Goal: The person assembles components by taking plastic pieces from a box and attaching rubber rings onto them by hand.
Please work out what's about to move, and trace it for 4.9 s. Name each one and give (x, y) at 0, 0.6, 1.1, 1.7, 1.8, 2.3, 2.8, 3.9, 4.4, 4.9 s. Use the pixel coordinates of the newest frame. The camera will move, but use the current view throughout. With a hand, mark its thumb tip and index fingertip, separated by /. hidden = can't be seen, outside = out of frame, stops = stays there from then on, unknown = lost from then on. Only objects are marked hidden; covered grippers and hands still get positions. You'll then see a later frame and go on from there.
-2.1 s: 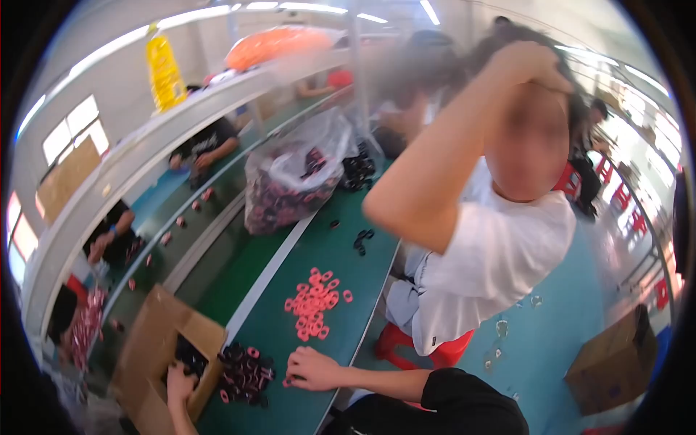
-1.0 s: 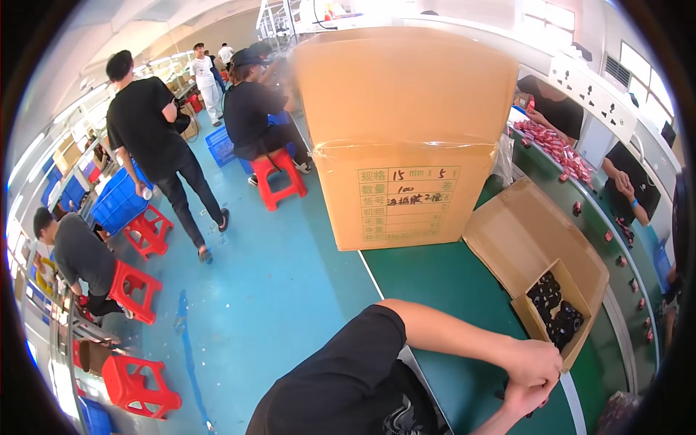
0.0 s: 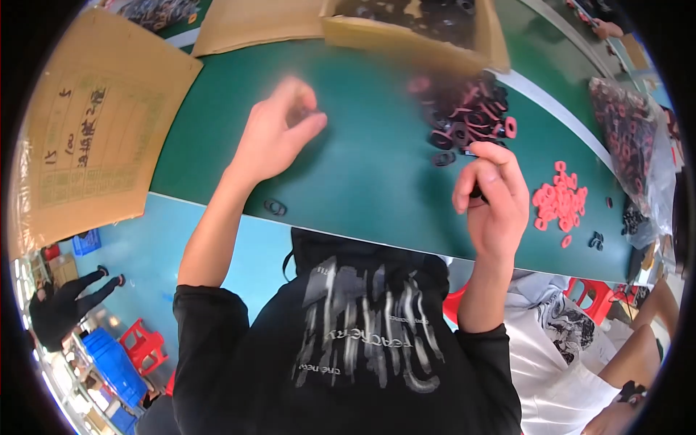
pink rubber ring: hidden (482, 192) (482, 192) hidden hidden hidden (481, 196) hidden (470, 158) hidden
black oval plastic piece: hidden (280, 136) hidden hidden hidden hidden (463, 200) (469, 198) hidden hidden
black oval plastic piece: hidden hidden hidden hidden hidden hidden (504, 230) (499, 228) (491, 223) (511, 225)
handful of black plastic pieces: (477, 191) (346, 197) (429, 190) (494, 187) (493, 191) (510, 207) (507, 246) (510, 252) (499, 246) (515, 252)
left hand: (319, 118)/(308, 102) (259, 141)/(262, 118) (328, 158)/(345, 147) (372, 152)/(374, 136) (373, 153)/(381, 137) (385, 162)/(385, 148) (453, 206)/(471, 193) (459, 201)/(463, 194) (480, 139)/(492, 121) (517, 203)/(523, 190)
right hand: (483, 165)/(470, 147) (320, 203)/(326, 188) (527, 203)/(521, 200) (478, 183)/(487, 177) (477, 184)/(487, 179) (496, 201)/(501, 185) (495, 233)/(509, 223) (495, 241)/(508, 222) (488, 232)/(501, 221) (503, 231)/(516, 228)

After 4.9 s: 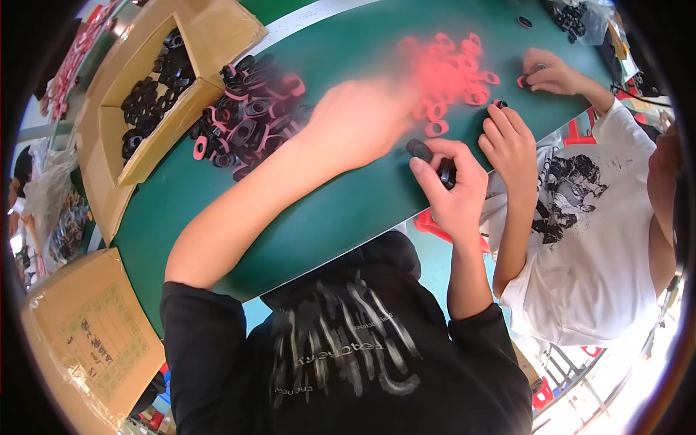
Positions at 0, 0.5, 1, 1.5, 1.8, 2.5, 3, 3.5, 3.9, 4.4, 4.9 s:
black oval plastic piece: (419, 150) (406, 159) (380, 174) (376, 169) (380, 174) hidden hidden hidden hidden hidden hidden
pink rubber ring: (436, 128) (436, 128) (436, 128) (436, 128) (436, 128) (411, 145) (322, 171) hidden hidden hidden hidden
handful of black plastic pieces: (447, 173) (439, 178) (406, 190) (446, 184) (470, 161) (441, 166) (376, 173) hidden hidden hidden (435, 150)
left hand: (404, 123)/(399, 104) (355, 193)/(369, 178) (362, 187)/(376, 158) (361, 180)/(371, 160) (360, 179)/(365, 169) (369, 184)/(370, 175) (222, 129)/(213, 103) (328, 186)/(329, 173) (348, 198)/(354, 160) (339, 188)/(345, 170) (337, 191)/(336, 187)
right hand: (414, 164)/(427, 147) (408, 168)/(415, 149) (380, 187)/(383, 164) (417, 172)/(419, 150) (441, 149)/(457, 126) (406, 158)/(428, 148) (347, 168)/(343, 147) (379, 165)/(364, 151) (370, 157)/(374, 159) (366, 182)/(364, 160) (402, 143)/(406, 120)

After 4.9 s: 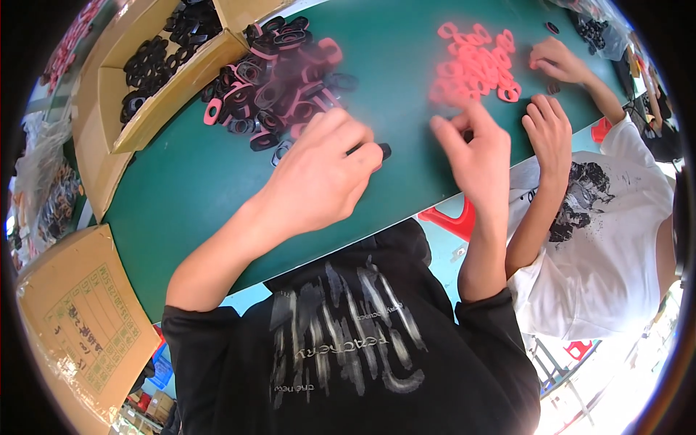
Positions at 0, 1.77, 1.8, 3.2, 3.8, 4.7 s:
pink rubber ring: hidden (399, 146) (401, 146) (335, 188) (335, 188) hidden
left hand: (363, 168)/(364, 162) (369, 157)/(390, 128) (376, 158)/(397, 130) (377, 117)/(395, 97) (380, 86)/(390, 80) (391, 159)/(401, 139)
right hand: (434, 124)/(439, 101) (409, 157)/(409, 137) (419, 154)/(416, 134) (406, 157)/(407, 131) (449, 118)/(453, 105) (448, 120)/(446, 114)

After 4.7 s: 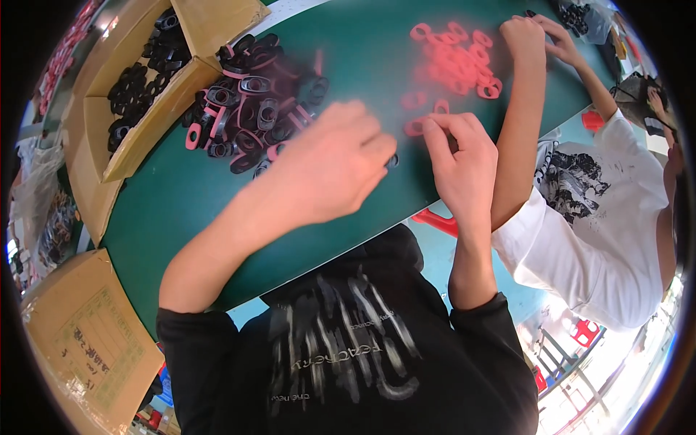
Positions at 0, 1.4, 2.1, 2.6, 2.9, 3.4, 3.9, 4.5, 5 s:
pink rubber ring: (416, 126) (385, 144) (385, 144) hidden hidden hidden hidden hidden hidden
pink rubber ring: (440, 108) (440, 108) (440, 108) (440, 108) (440, 108) (441, 114) (441, 121) (428, 126) (421, 144)
left hand: (373, 168)/(381, 147) (333, 180)/(343, 151) (371, 201)/(369, 165) (378, 163)/(388, 133) (378, 159)/(389, 135) (381, 152)/(382, 135) (381, 156)/(382, 137) (380, 164)/(385, 140) (379, 147)/(385, 124)
right hand: (428, 124)/(427, 118) (406, 153)/(401, 117) (401, 160)/(414, 147) (449, 134)/(449, 132) (457, 120)/(465, 110) (437, 122)/(445, 102) (453, 122)/(455, 112) (443, 131)/(442, 118) (426, 161)/(428, 133)

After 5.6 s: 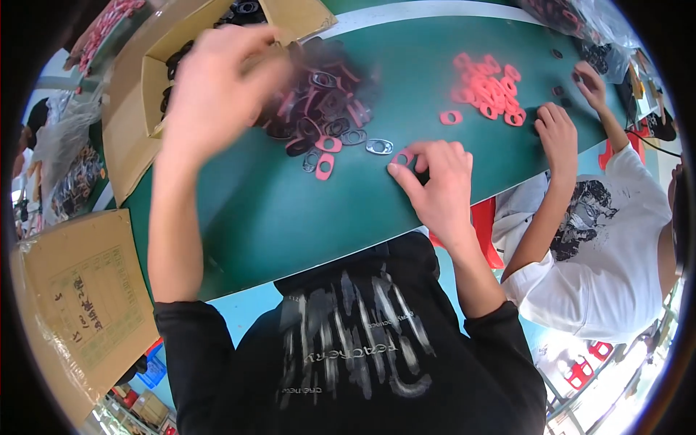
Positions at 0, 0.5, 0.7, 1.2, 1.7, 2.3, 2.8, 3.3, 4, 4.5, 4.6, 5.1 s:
pink rubber ring: (402, 160) (396, 157) (397, 156) (395, 157) (395, 157) (394, 161) (398, 173) (395, 175) hidden hidden hidden hidden
pink rubber ring: (450, 117) (450, 117) (450, 117) (450, 117) (450, 117) (450, 117) (450, 117) (450, 117) (457, 163) (444, 180) (444, 178) (412, 165)
black oval plastic piece: hidden hidden hidden (198, 22) (367, 185) (367, 185) (386, 198) (372, 196) (404, 173) (404, 175) (404, 174) (356, 156)
left hand: (266, 65)/(262, 32) (211, 68)/(210, 51) (211, 68)/(210, 53) (201, 39)/(203, 20) (356, 198)/(371, 172) (360, 201)/(357, 172) (369, 201)/(383, 175) (361, 206)/(362, 190) (389, 188)/(390, 170) (389, 187)/(386, 175) (385, 185)/(382, 175) (256, 68)/(243, 54)
right hand: (396, 168)/(411, 155) (403, 164)/(411, 155) (405, 163)/(411, 155) (460, 154)/(443, 126) (469, 155)/(453, 145) (404, 170)/(403, 153) (403, 183)/(402, 165) (430, 160)/(432, 134) (449, 169)/(463, 165) (444, 172)/(454, 174) (447, 178)/(450, 168) (428, 159)/(436, 140)

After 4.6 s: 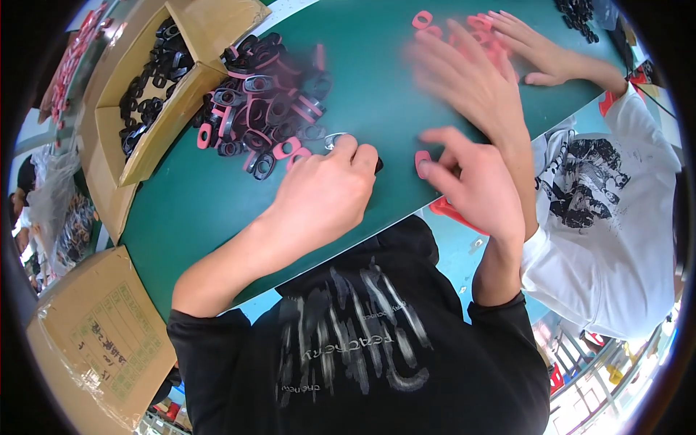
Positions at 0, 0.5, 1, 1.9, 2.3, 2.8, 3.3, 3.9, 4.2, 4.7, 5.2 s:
pink rubber ring: (423, 163) (384, 154) (373, 172) (373, 172) (373, 172) (373, 172) (373, 172) hidden hidden hidden hidden
pink rubber ring: hidden hidden hidden hidden hidden hidden (431, 132) (422, 146) (442, 148) (402, 162) (387, 171)
black oval plastic piece: (377, 164) (317, 157) (317, 157) (317, 157) (317, 157) (317, 157) (317, 157) hidden hidden hidden hidden
black oval plastic piece: hidden hidden hidden (318, 194) (322, 214) (325, 211) (341, 214) (371, 180) (396, 176) hidden hidden
left hand: (359, 180)/(353, 170) (192, 90)/(179, 78) (161, 90)/(159, 77) (312, 213)/(312, 189) (315, 221)/(318, 201) (323, 223)/(326, 214) (336, 226)/(338, 204) (375, 195)/(371, 177) (385, 190)/(376, 183) (315, 181)/(310, 163) (383, 209)/(387, 184)
right hand: (428, 162)/(432, 149) (402, 144)/(410, 120) (446, 138)/(439, 121) (429, 147)/(431, 126) (447, 116)/(444, 108) (416, 30)/(426, 26) (432, 146)/(438, 123) (430, 164)/(433, 135) (438, 163)/(441, 134) (405, 173)/(412, 154) (418, 187)/(392, 155)

